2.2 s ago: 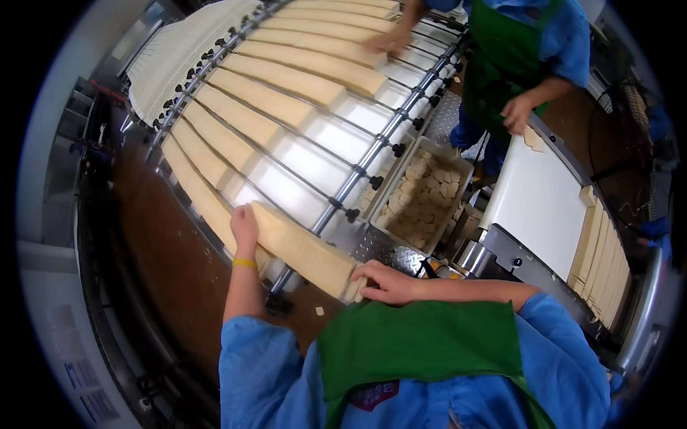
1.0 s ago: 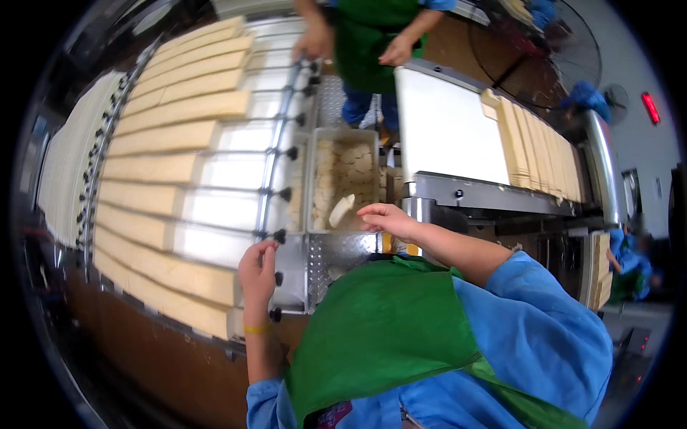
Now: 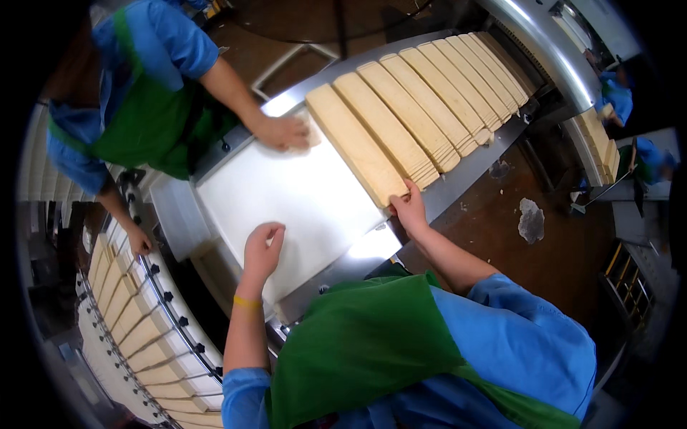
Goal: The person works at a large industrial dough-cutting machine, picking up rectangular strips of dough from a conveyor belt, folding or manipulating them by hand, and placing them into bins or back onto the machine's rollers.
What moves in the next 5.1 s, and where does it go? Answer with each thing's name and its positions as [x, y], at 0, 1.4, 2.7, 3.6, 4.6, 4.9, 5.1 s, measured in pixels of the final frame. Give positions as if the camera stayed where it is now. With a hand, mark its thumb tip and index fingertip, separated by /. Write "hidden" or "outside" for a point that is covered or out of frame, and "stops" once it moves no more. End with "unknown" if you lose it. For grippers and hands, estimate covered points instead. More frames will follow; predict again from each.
long sliced dough strip 2: [355, 145] [271, 243] [217, 418] [197, 415] stops
left hand: [281, 231]/[281, 228] [242, 235]/[221, 241] [241, 403]/[228, 403] [239, 391]/[230, 388] [282, 212]/[281, 206] [334, 115]/[326, 100] [351, 107]/[330, 90]
right hand: [392, 198]/[404, 181] [347, 231]/[334, 199] [255, 395]/[246, 391] [291, 314]/[289, 312] [397, 195]/[411, 179] [396, 203]/[411, 186] [395, 208]/[408, 188]

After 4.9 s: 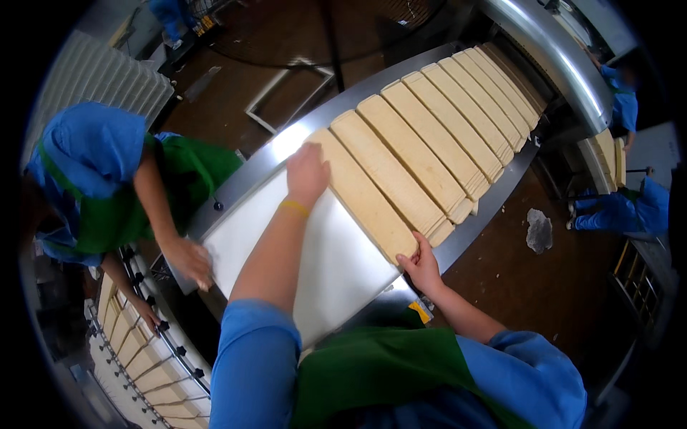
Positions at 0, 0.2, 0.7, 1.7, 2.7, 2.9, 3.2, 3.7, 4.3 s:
long sliced dough strip 3: [364, 196] [363, 197] [279, 293] outside outside stops
small dough end piece 3: hidden hidden hidden [273, 416] [262, 374] hidden hidden hidden hidden
left hand: [327, 164]/[317, 147] [346, 152]/[320, 134] [245, 269]/[222, 277] [218, 415]/[218, 412] [237, 417]/[228, 417] [243, 410]/[237, 409] [261, 386]/[257, 384] [280, 341]/[276, 336] [333, 176]/[329, 167]
right hand: [398, 256]/[414, 234] [397, 260]/[411, 236] [351, 301]/[343, 265] [275, 417]/[263, 413] [280, 381]/[273, 370] [308, 363]/[305, 358] [384, 287]/[384, 276] [427, 231]/[433, 218] [420, 249]/[418, 235]

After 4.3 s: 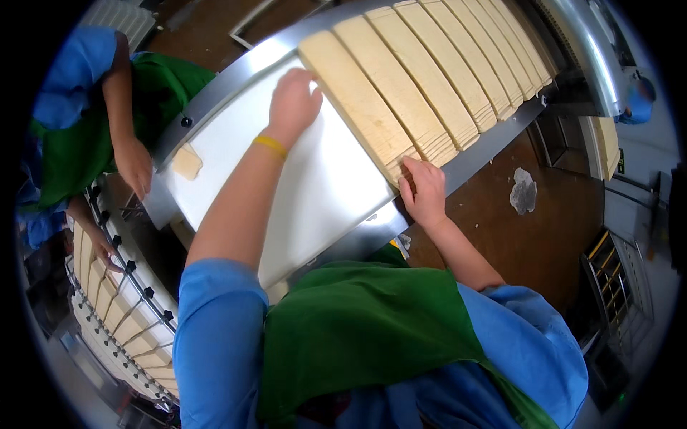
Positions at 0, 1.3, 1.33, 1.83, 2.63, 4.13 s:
long sliced dough strip 4: [356, 105] [250, 211] [251, 216] [191, 330] [162, 366] [162, 366]
small dough end piece 4: hidden hidden hidden [222, 297] [190, 341] hidden
left hand: [316, 89]/[313, 79] [231, 214]/[205, 213] [232, 218]/[205, 218] [166, 329]/[167, 325] [193, 365]/[186, 363] [241, 240]/[240, 235]
right hand: [407, 179]/[407, 164] [319, 199]/[307, 160] [319, 200]/[304, 162] [221, 307]/[205, 285] [187, 342]/[185, 336] [408, 157]/[423, 147]

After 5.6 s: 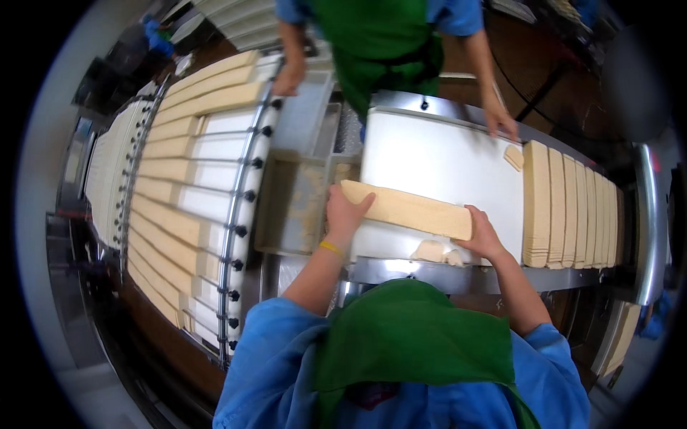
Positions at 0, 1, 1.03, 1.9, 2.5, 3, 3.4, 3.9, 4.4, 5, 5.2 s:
long sliced dough strip 5: [408, 210] [203, 206] [198, 206] [187, 199] stops
long sliced dough strip 6: hidden hidden hidden [530, 202] [530, 202] [530, 202] [530, 202] [497, 194] [413, 214] [247, 296] [227, 324]
small dough end piece 5: hidden [245, 205] [240, 206] [354, 221] hidden hidden hidden hidden hidden hidden hidden
small dough end piece 6: hidden hidden hidden hidden hidden hidden hidden hidden hidden [315, 296] [273, 324]
left hand: [371, 195]/[343, 185] [200, 209]/[194, 201] [202, 211]/[195, 203] [263, 260]/[264, 257] [353, 253]/[356, 249] [421, 207]/[423, 203] [516, 164]/[517, 147] [486, 158]/[471, 131] [379, 200]/[351, 185] [199, 270]/[200, 269] [190, 300]/[195, 298]
right hand: [455, 241]/[463, 206] [244, 206]/[246, 200] [240, 206]/[242, 201] [422, 259]/[427, 253] [483, 258]/[491, 254] [512, 252]/[524, 253] [507, 260]/[520, 260] [493, 257]/[499, 250] [456, 247]/[467, 213] [312, 305]/[304, 281] [277, 343]/[270, 333]

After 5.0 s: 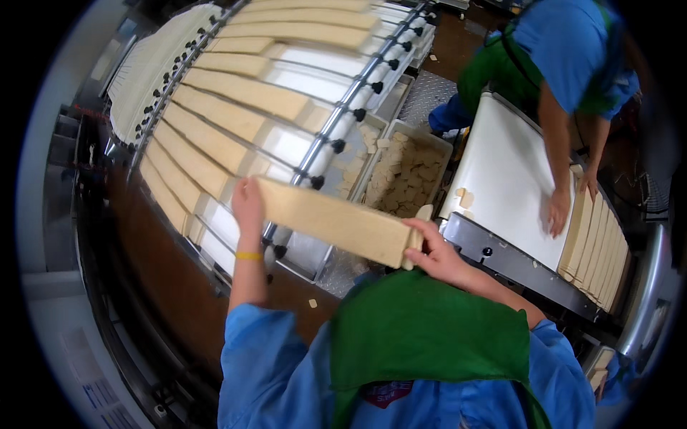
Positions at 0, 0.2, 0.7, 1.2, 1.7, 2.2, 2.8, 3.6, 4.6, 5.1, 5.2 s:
long sliced dough strip 6: [333, 222] [274, 253] [232, 239] [215, 234] [204, 212] stops
long sliced dough strip 7: hidden hidden hidden [577, 230] [577, 230] [577, 230] [577, 230] [577, 230] [524, 185] [474, 187] [435, 183]
small dough end piece 6: [414, 242] [347, 264] [284, 263] [283, 266] [250, 203] [341, 222] hidden hidden hidden hidden hidden
left hand: [253, 180]/[251, 179] [216, 214]/[222, 214] [243, 230]/[235, 219] [251, 254]/[244, 244] [234, 196]/[233, 190] [252, 233]/[249, 227] [373, 214]/[374, 207] [536, 193]/[537, 189] [494, 144]/[478, 120] [428, 166]/[400, 150] [379, 159]/[350, 147]
right hand: [408, 252]/[406, 224] [345, 288]/[338, 275] [284, 281]/[277, 264] [284, 282]/[278, 267] [250, 206]/[251, 197] [344, 217]/[342, 222] [505, 260]/[504, 253] [544, 267]/[552, 271] [520, 241]/[528, 228] [501, 229]/[515, 198] [478, 228]/[490, 190]

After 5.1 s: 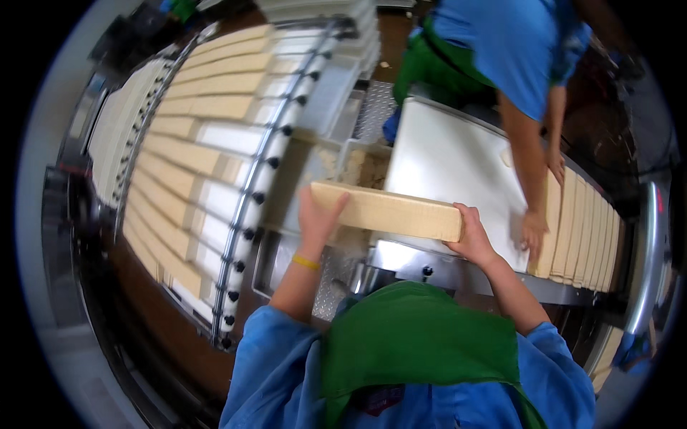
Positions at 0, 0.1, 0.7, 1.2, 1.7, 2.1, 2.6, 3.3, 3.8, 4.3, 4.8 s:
long sliced dough strip 7: [386, 211] [337, 219] [214, 320] [196, 310] [187, 302] [178, 293] stops
long sliced dough strip 8: hidden hidden hidden [542, 219] [542, 219] [542, 219] [542, 219] [542, 219] [542, 219] [535, 213] [448, 199]
small dough end piece 7: hidden hidden [260, 341] [238, 333] [225, 319] [251, 310] hidden hidden hidden hidden hidden
left hand: [343, 197]/[316, 187] [292, 202]/[268, 196] [179, 285]/[185, 287] [176, 271]/[175, 273] [167, 278]/[164, 277] [189, 289]/[187, 287] [250, 272]/[252, 269] [406, 221]/[405, 219] [527, 174]/[531, 168] [529, 176]/[523, 151] [411, 175]/[386, 158]
right hand: [444, 241]/[453, 205] [412, 247]/[417, 206] [260, 349]/[248, 326] [237, 339]/[232, 319] [223, 321]/[224, 299] [248, 306]/[244, 292] [408, 274]/[406, 268] [519, 260]/[528, 264] [509, 267]/[522, 268] [512, 267]/[522, 264] [469, 250]/[483, 223]

